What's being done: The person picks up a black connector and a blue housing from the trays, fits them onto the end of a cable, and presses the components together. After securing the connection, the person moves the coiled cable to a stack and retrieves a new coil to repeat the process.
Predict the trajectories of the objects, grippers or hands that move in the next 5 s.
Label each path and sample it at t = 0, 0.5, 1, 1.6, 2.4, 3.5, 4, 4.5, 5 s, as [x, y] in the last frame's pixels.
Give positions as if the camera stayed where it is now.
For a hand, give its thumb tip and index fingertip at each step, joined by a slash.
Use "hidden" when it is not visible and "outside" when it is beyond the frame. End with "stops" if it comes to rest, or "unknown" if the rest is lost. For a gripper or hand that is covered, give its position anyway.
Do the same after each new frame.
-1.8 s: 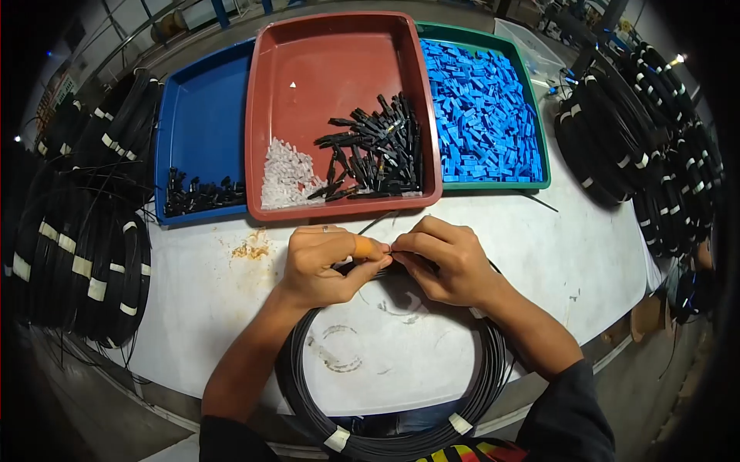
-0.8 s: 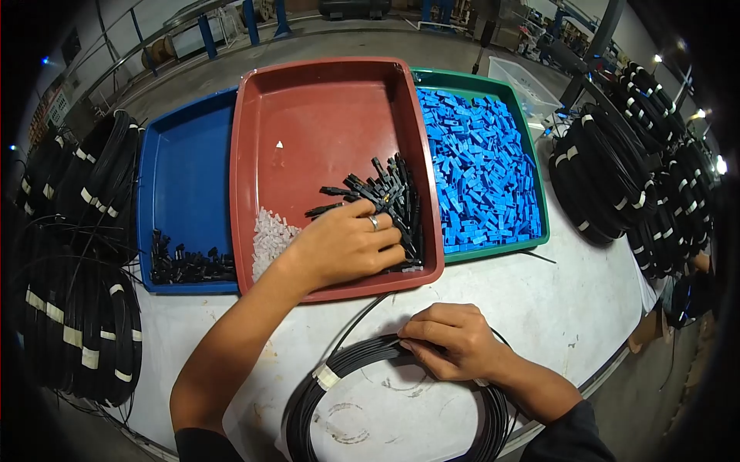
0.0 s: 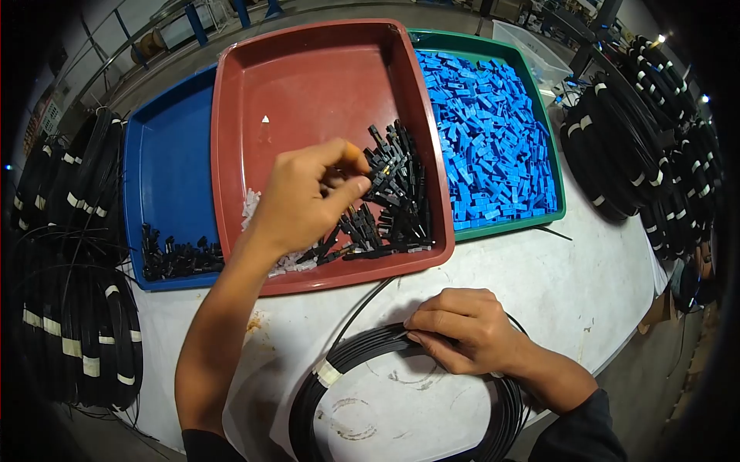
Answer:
coiled black cable with tape bands: [302, 424] [306, 427] [312, 425] [313, 426] [302, 450] outside stops
black connector: hidden [403, 268] hidden hidden hidden [383, 323] [385, 330] [389, 339] [400, 343]
left hand: [360, 180]/[360, 168] [395, 203]/[408, 196] [415, 224]/[416, 204] [399, 215]/[405, 190] [398, 243]/[384, 209] [390, 335]/[388, 308] [391, 336]/[378, 312] [403, 348]/[393, 326] [404, 354]/[399, 334]
right hand: [415, 337]/[413, 324] [417, 336]/[414, 325] [416, 338]/[412, 325] [416, 337]/[415, 326] [414, 337]/[412, 327] [429, 344]/[423, 337] [436, 329]/[433, 327] [435, 340]/[426, 337] [422, 348]/[436, 345]

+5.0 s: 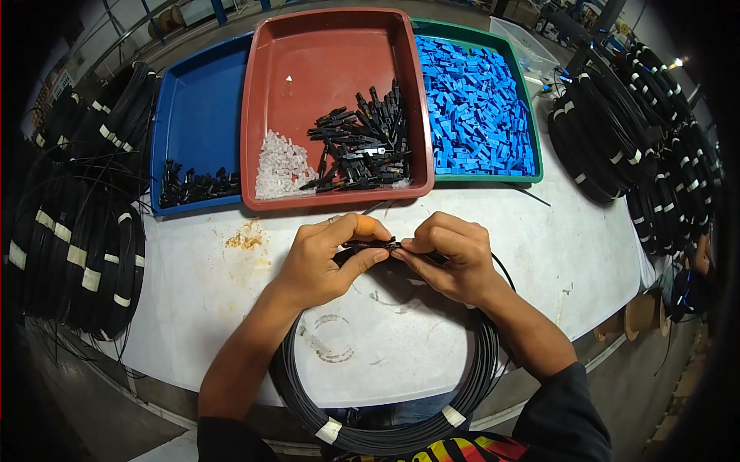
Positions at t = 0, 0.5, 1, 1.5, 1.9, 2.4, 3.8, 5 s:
black connector: [380, 245] [384, 247] [380, 249] [368, 245] [380, 245] [390, 249] [394, 248] [397, 244]
left hand: [384, 257]/[380, 236] [378, 258]/[381, 244] [378, 256]/[374, 245] [375, 249]/[369, 239] [381, 252]/[377, 240] [387, 262]/[384, 245] [382, 259]/[377, 254] [383, 254]/[375, 254]
right hand: [399, 255]/[412, 250] [397, 258]/[409, 253] [403, 255]/[406, 245] [422, 239]/[413, 226] [407, 247]/[401, 238] [410, 263]/[401, 249] [403, 257]/[400, 235] [407, 251]/[404, 236]

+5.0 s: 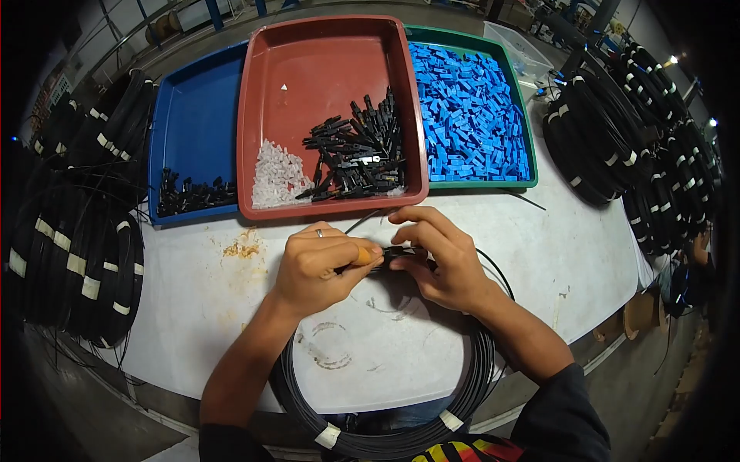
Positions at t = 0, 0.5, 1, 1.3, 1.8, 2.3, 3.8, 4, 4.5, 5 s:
coiled black cable with tape bands: [284, 378] [283, 376] [282, 377] [280, 374] [279, 374] [283, 375] [280, 354] [280, 349] [279, 345] [283, 367]
black connector: [392, 252] [391, 253] [393, 248] [390, 253] [389, 255] [388, 249] [382, 258] [381, 258] [380, 260] [401, 228]
left hand: [378, 262]/[371, 263] [382, 262]/[377, 262] [382, 258]/[378, 253] [381, 262]/[376, 261] [381, 265]/[375, 266] [369, 252]/[364, 246] [282, 160]/[281, 150] [281, 156]/[281, 147] [286, 148]/[286, 142] [347, 164]/[346, 156]
right hand: [402, 258]/[399, 245] [396, 256]/[395, 247] [398, 254]/[397, 237] [402, 260]/[396, 244] [404, 265]/[392, 249] [404, 256]/[394, 240] [400, 265]/[385, 250] [402, 265]/[385, 249] [402, 264]/[386, 250] [415, 240]/[409, 223]

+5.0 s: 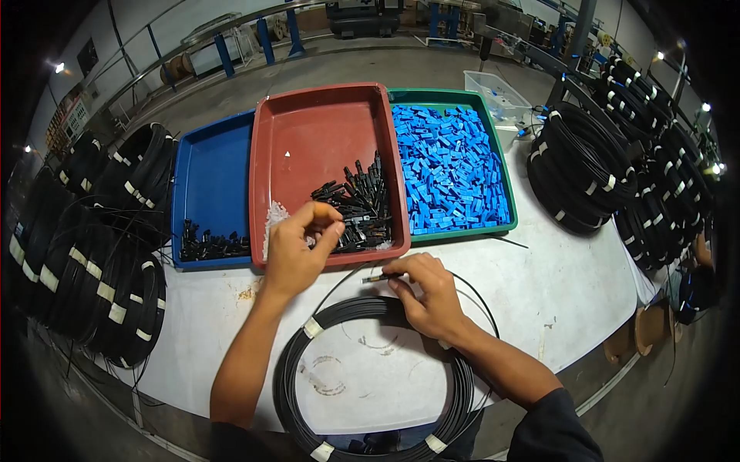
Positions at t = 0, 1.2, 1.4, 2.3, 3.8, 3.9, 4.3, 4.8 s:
coiled black cable with tape bands: [284, 387] [282, 391] [283, 391] [283, 391] [296, 348] [301, 340] [326, 316] [326, 315]
black connector: [383, 277] [383, 277] [382, 279] [380, 298] [362, 308] hidden hidden hidden
small clear plastic cap: [341, 224] [365, 280] [365, 281] hidden hidden hidden hidden hidden
left hand: [336, 227]/[335, 220] [352, 286]/[352, 279] [352, 286]/[352, 280] [365, 314]/[363, 294] [419, 202]/[413, 194] [439, 193]/[434, 183] [443, 155]/[449, 149] [442, 143]/[452, 139]
right hand: [395, 287]/[388, 273] [397, 282]/[388, 272] [397, 285]/[390, 274] [397, 294]/[386, 289] [378, 315]/[368, 299] stops

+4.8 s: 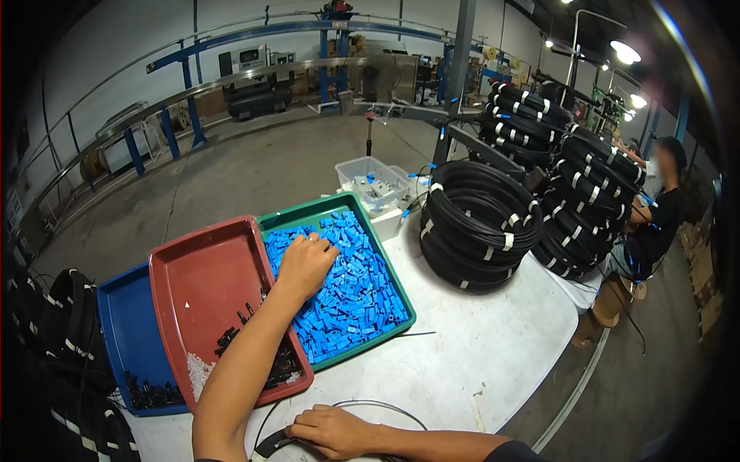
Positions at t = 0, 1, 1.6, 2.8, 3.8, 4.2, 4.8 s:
coiled black cable with tape bands: [261, 452] outside outside stops
left hand: [321, 263]/[329, 256] [329, 244]/[322, 236] [247, 400]/[247, 393] [282, 433]/[272, 425] [278, 428]/[273, 421] [280, 431]/[274, 426] [282, 435]/[277, 428]
right hand: [305, 442]/[289, 432] [308, 440]/[291, 432] [304, 422]/[291, 418] [301, 430]/[290, 422] [305, 430]/[288, 426] [304, 433]/[288, 429] [307, 436]/[287, 430]

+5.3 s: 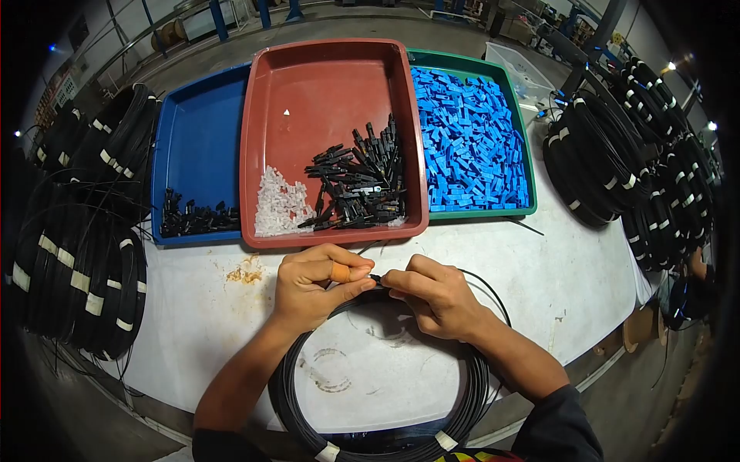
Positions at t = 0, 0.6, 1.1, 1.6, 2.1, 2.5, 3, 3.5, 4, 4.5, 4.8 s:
black connector: [378, 280] [404, 264] [400, 267] [399, 270] [394, 272] [392, 280] [388, 275] [392, 279] [390, 286] stops
blue connector housing: hidden [351, 255] [351, 269] [342, 258] [354, 275] [363, 282] [363, 276] [371, 287] stops
left hand: [369, 285]/[367, 272] [350, 265]/[352, 245] [361, 281]/[329, 221] [355, 272]/[330, 231] [366, 284]/[340, 240] [374, 295]/[354, 253] [373, 292]/[365, 260] [376, 294]/[368, 269] stops
right hand: [399, 294]/[383, 282] [411, 269]/[420, 246] [408, 270]/[426, 243] [404, 276]/[416, 258] [403, 279]/[415, 262] [402, 283]/[404, 276] [394, 284]/[407, 275] [409, 282]/[411, 280] [411, 289]/[413, 289] [408, 299]/[407, 292] [411, 297]/[405, 290]

